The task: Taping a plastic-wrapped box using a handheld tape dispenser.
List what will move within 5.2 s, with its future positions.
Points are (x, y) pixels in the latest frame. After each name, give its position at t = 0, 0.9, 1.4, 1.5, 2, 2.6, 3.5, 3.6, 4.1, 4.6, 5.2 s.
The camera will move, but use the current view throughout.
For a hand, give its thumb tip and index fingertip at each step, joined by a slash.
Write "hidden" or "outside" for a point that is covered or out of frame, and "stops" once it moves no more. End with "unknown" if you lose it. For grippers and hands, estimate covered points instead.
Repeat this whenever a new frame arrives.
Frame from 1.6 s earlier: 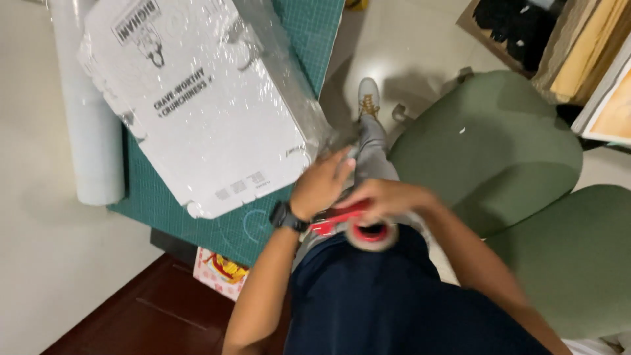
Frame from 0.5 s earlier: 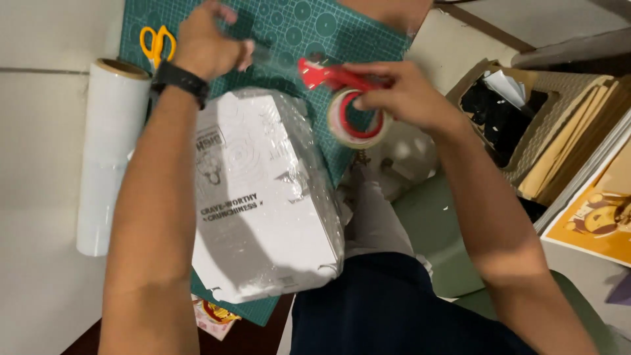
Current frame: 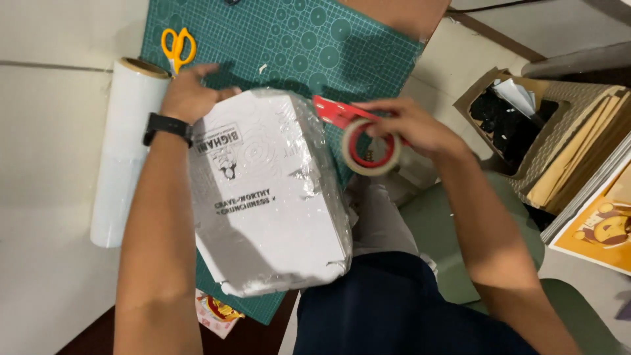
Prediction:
red handheld tape dispenser: (363, 136) (383, 325) (405, 327) (411, 312) (403, 244) (369, 100) (393, 288) (394, 309) (393, 296) (423, 299) (422, 217)
left hand: (238, 90)/(217, 69) (369, 335)/(346, 297) (356, 340)/(354, 319) (356, 322)/(352, 275) (340, 222)/(359, 230) (262, 46)/(258, 49) (396, 246)/(382, 218) (394, 282)/(361, 254) (374, 317)/(344, 281) (394, 324)/(393, 302) (382, 189)/(395, 183)
right hand: (367, 133)/(356, 108) (387, 329)/(370, 296) (407, 340)/(388, 304) (414, 336)/(406, 292) (409, 265)/(411, 239) (369, 115)/(362, 75) (398, 293)/(387, 256) (397, 315)/(385, 279) (388, 295)/(372, 273) (423, 319)/(418, 280) (427, 235)/(434, 219)

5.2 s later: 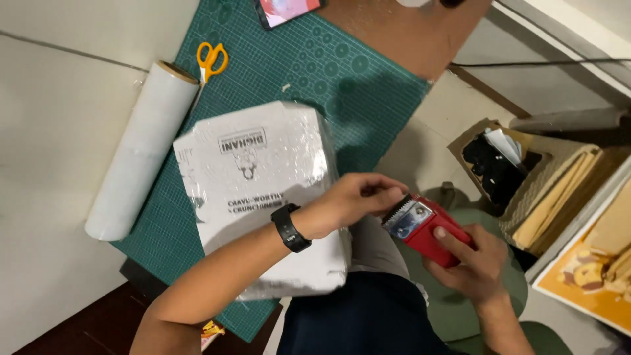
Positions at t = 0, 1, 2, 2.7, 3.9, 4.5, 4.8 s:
red handheld tape dispenser: (426, 230) (378, 167) (427, 229) (417, 233) (403, 227) (400, 215) (409, 206)
left hand: (399, 193)/(408, 192) (333, 159)/(348, 156) (294, 247)/(305, 247) (315, 263)/(331, 265) (284, 240)/(293, 256) (257, 241)/(277, 238) (268, 241)/(277, 238)
right hand: (429, 249)/(438, 231) (391, 193)/(387, 183) (448, 284)/(437, 263) (438, 294)/(419, 273) (426, 285)/(411, 279) (427, 266)/(413, 262) (432, 254)/(424, 227)

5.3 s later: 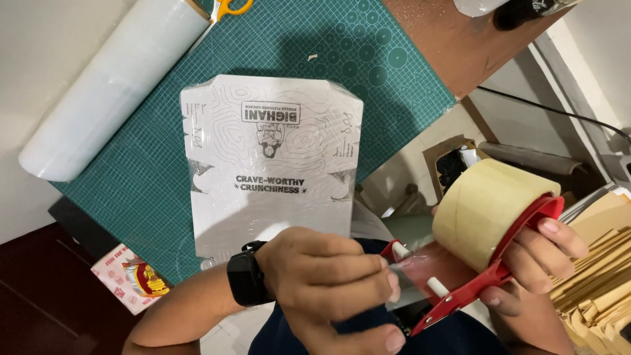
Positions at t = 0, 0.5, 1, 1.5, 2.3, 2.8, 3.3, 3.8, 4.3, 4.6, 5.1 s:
red handheld tape dispenser: (478, 245) (472, 241) (458, 218) (438, 209) (488, 227) (464, 219) (484, 232) (512, 261) (497, 259) (470, 250) (450, 257)
left hand: (387, 325)/(396, 332) (396, 276)/(393, 267) (397, 232)/(403, 237) (391, 213)/(396, 217) (387, 210)/(399, 218) (319, 134)/(314, 116) (322, 132)/(293, 110) (457, 288)/(462, 255) (468, 288)/(440, 261) (435, 246)/(398, 264) (404, 273)/(384, 278)
right hand: (502, 301)/(505, 259) (474, 293)/(481, 293) (465, 254)/(477, 261) (452, 244)/(457, 243) (505, 270)/(520, 274) (480, 241)/(493, 255) (496, 274)/(502, 277) (514, 317)/(517, 315) (495, 314)/(506, 315) (453, 303)/(478, 302) (454, 299)/(464, 308)

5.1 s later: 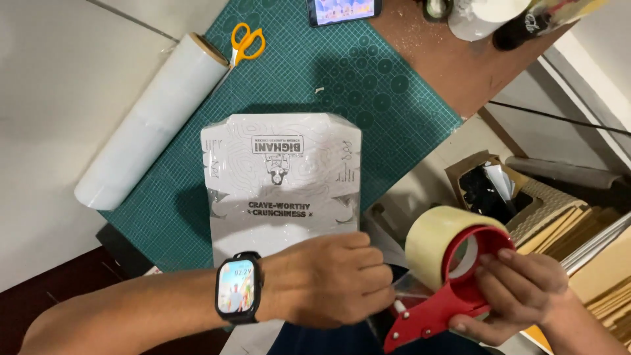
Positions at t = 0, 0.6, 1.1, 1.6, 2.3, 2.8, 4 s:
plastic-wrapped white box: (282, 203) (282, 203) (282, 203) (282, 203) (282, 203) (282, 203) (313, 197)
red handheld tape dispenser: (449, 274) (498, 198) (472, 166) (467, 152) (430, 146) (410, 159) (395, 263)
left hand: (389, 287)/(373, 292) (317, 196)/(317, 211) (365, 81)/(324, 98) (365, 49)/(346, 74) (343, 69)/(320, 64) (307, 106)/(306, 117) (360, 118)/(305, 98)
right hand: (456, 318)/(462, 326) (489, 235)/(537, 209) (475, 187)/(495, 165) (470, 171)/(486, 154) (435, 147)/(426, 125) (415, 156)/(405, 135) (401, 266)/(386, 243)

